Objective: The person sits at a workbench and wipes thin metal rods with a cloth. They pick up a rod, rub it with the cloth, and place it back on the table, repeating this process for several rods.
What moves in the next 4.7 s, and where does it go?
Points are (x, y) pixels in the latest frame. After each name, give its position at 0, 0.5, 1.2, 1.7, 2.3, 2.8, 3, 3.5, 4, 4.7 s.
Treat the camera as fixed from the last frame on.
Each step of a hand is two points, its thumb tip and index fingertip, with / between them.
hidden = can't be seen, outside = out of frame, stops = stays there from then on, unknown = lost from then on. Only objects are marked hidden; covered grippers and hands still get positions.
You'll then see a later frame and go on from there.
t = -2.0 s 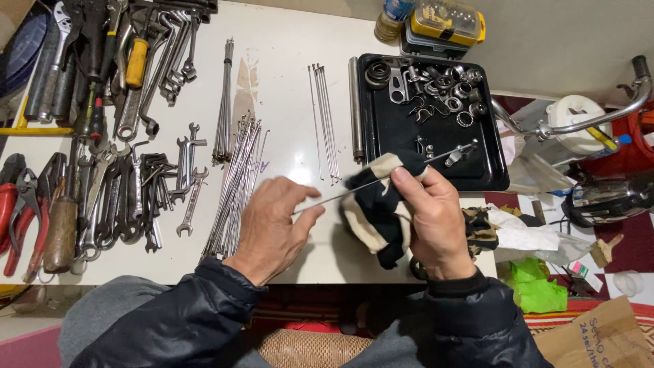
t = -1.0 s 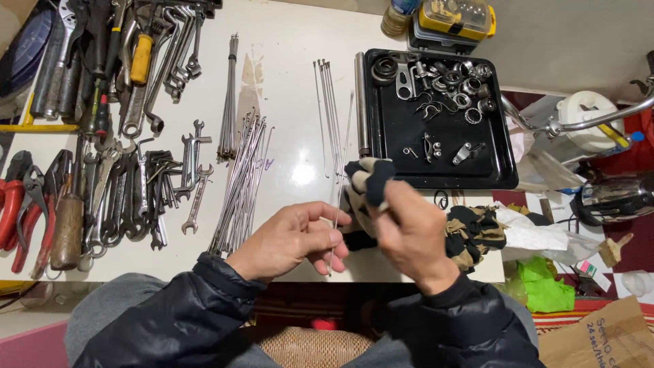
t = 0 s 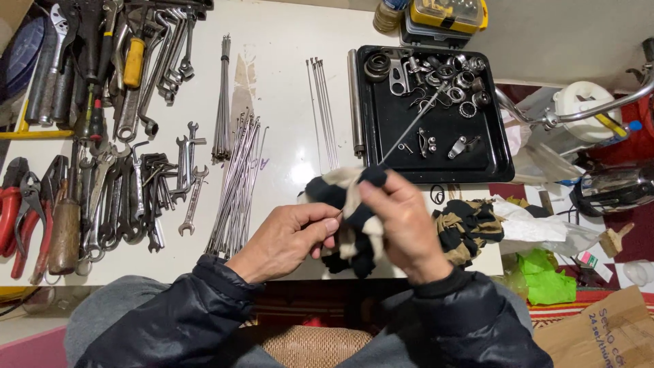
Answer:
black and beige striped cloth: (345, 215) (353, 213) (368, 210) (358, 219) (350, 222) (365, 212) (373, 204) (370, 204) (374, 201) (376, 202)
thin metal spoke: (388, 155) (393, 158) (391, 170) (385, 165) (382, 160) (378, 174) (369, 212) (347, 238) (346, 236) (349, 242)
left hand: (335, 223)/(349, 226) (339, 225)/(341, 218) (343, 232)/(342, 224) (338, 231)/(350, 235) (335, 221)/(339, 212) (338, 234)/(338, 226) (343, 263)/(344, 260) (347, 256)/(349, 254) (348, 258)/(345, 253) (349, 259)/(347, 266)
right hand: (349, 181)/(347, 179) (365, 189)/(362, 189) (407, 164)/(408, 184) (372, 183)/(382, 207) (345, 195)/(362, 217) (390, 168)/(399, 193) (398, 153)/(407, 180) (392, 168)/(392, 182) (398, 167)/(391, 171) (398, 161)/(403, 179)

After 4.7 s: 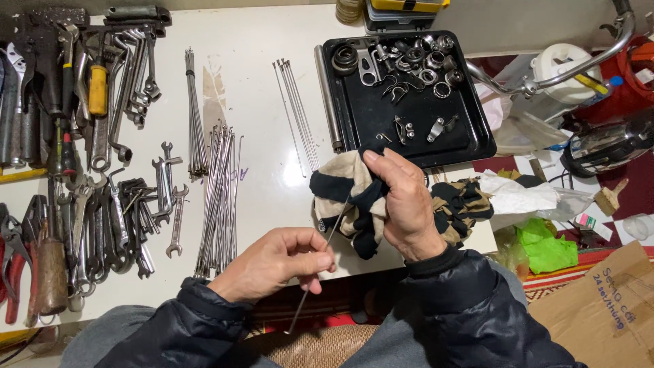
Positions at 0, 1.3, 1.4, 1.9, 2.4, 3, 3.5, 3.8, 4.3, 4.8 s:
black and beige striped cloth: (350, 199) (349, 199) (351, 195) (348, 201) (367, 189) (368, 183) (364, 187) (336, 210) (371, 197) (418, 188)
thin metal spoke: (328, 243) (329, 248) (330, 242) (337, 194) (338, 220) (339, 210) (342, 224) (333, 198) (286, 185) (288, 128)
left hand: (332, 260)/(331, 266) (336, 272)/(325, 274) (329, 276)/(336, 281) (321, 240)/(309, 239) (328, 252)/(334, 259) (330, 251)/(317, 250) (328, 268)/(329, 258) (327, 250)/(322, 245) (295, 206)/(289, 205) (292, 144)/(289, 150)
right hand: (367, 154)/(373, 172) (366, 156)/(386, 174) (370, 152)/(395, 177) (363, 158)/(364, 173) (387, 145)/(388, 161) (402, 138)/(396, 139) (395, 143)/(391, 152) (343, 177)/(352, 194) (378, 151)/(393, 176) (440, 135)/(466, 173)

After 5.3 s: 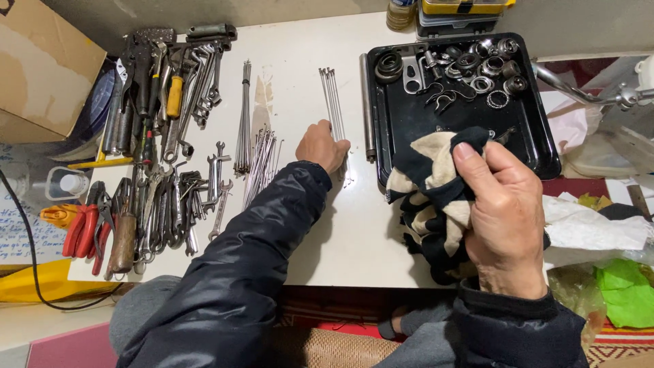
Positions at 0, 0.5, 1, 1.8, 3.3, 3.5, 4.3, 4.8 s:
black and beige striped cloth: (433, 196) (425, 198) (406, 204) (360, 228) (379, 208) (398, 213) (366, 195) (372, 181)
thin metal spoke: hidden hidden hidden hidden (376, 195) (365, 218) (359, 172) (366, 192)
left hand: (342, 141)/(329, 142) (344, 148)/(334, 144) (348, 146)/(330, 138) (247, 221)/(232, 221) (323, 254)/(331, 255) (313, 272)/(316, 269) (310, 232)/(313, 226) (321, 246)/(323, 245)
right hand: (460, 149)/(467, 181) (452, 148)/(481, 192) (418, 157)/(454, 194) (365, 201)/(363, 204) (420, 148)/(425, 169) (424, 147)/(426, 172) (383, 141)/(386, 167) (423, 119)/(411, 132)

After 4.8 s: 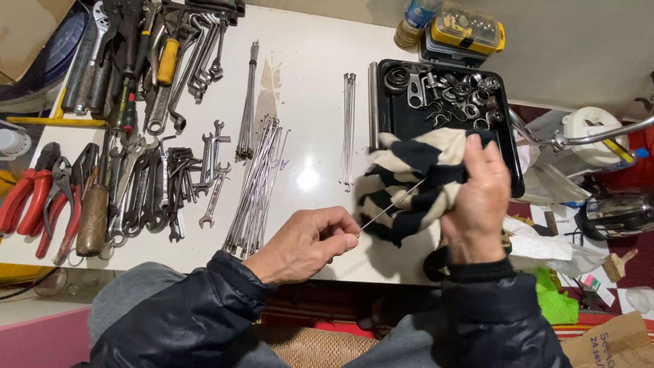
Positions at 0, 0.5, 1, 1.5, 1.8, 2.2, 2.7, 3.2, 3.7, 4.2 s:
black and beige striped cloth: (414, 182) (421, 183) (402, 206) (366, 214) (416, 184) (414, 187) (382, 215) (370, 215) (367, 215) (400, 197)
thin metal spoke: (409, 191) (409, 194) (402, 191) (397, 174) (404, 198) (402, 198) (404, 176) (399, 170) (395, 174) (394, 190)
left hand: (353, 239)/(354, 238) (352, 241)/(362, 246) (354, 245)/(351, 242) (351, 226)/(357, 231) (354, 248)/(358, 249) (356, 254)/(354, 246) (351, 231)/(354, 234) (344, 214)/(357, 213) (345, 219)/(353, 216) (349, 235)/(346, 223)
right hand: (474, 133)/(460, 143) (481, 132)/(477, 153) (453, 139)/(453, 162) (395, 169)/(388, 178) (473, 142)/(459, 152) (471, 140)/(468, 162) (441, 159)/(433, 168) (440, 156)/(431, 172) (383, 183)/(382, 198) (418, 149)/(409, 176)

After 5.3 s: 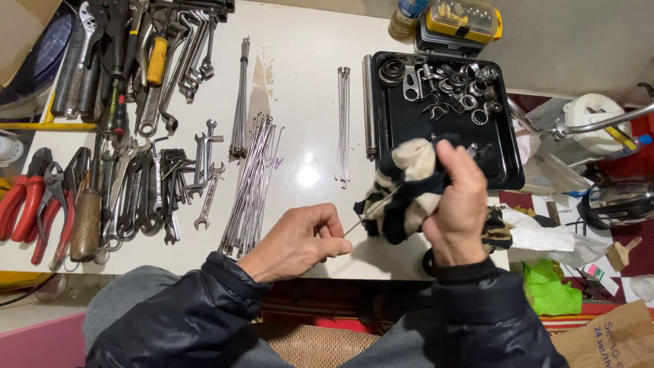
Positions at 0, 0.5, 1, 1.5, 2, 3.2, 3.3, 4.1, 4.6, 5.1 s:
black and beige striped cloth: (405, 189) (405, 186) (379, 205) (372, 214) (364, 216) (360, 223) (373, 207) (405, 182) (360, 209) (356, 195)
thin metal spoke: (386, 200) (383, 210) (375, 197) (378, 180) (385, 174) (375, 169) (381, 181) (387, 200) (387, 173) (342, 215)
left hand: (348, 248)/(339, 239) (355, 246)/(360, 253) (351, 244)/(345, 236) (350, 222)/(353, 225) (342, 216)/(337, 211) (346, 214)/(346, 213) (351, 223)/(353, 221) (353, 232)/(366, 236) (344, 201)/(344, 192) (361, 259)/(341, 274)
right hand: (447, 149)/(445, 158) (455, 132)/(450, 153) (414, 155)/(411, 179) (387, 169)/(391, 193) (372, 176)/(379, 200) (359, 178)/(369, 201) (410, 152)/(413, 176) (451, 127)/(450, 155) (363, 185)/(358, 179) (350, 211)/(340, 192)

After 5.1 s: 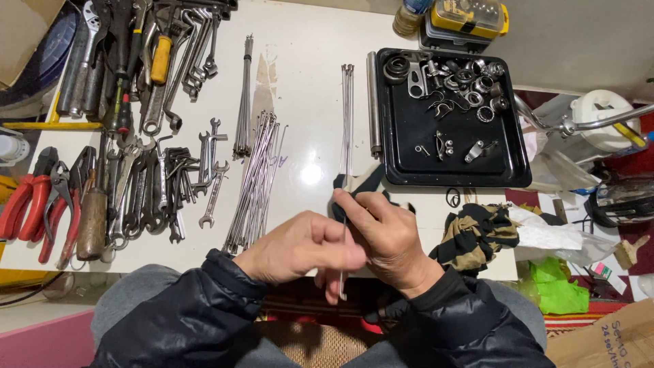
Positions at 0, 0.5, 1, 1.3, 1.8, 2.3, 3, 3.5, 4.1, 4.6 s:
black and beige striped cloth: (360, 194) (383, 209) (365, 228) (366, 223) (368, 217) (359, 212) (390, 189) (412, 178) (419, 182) (404, 191)
thin metal spoke: (345, 215) (326, 130) (346, 119) (314, 112) (344, 129) (375, 146) (408, 165) (405, 189) (401, 193) (397, 199)
left hand: (364, 259)/(345, 274) (341, 210)/(345, 186) (345, 202)/(354, 195) (325, 192)/(335, 187) (319, 196)/(327, 194) (347, 210)/(351, 205) (351, 218)/(367, 223) (356, 237)/(368, 238) (359, 238)/(369, 237) (364, 245)/(366, 237)
right hand: (353, 210)/(343, 192) (412, 170)/(408, 162) (392, 193)/(376, 180) (394, 189)/(385, 176) (400, 205)/(395, 191) (355, 213)/(361, 197) (414, 160)/(414, 152) (467, 131)/(456, 134) (465, 135)/(454, 134) (453, 135)/(448, 138)

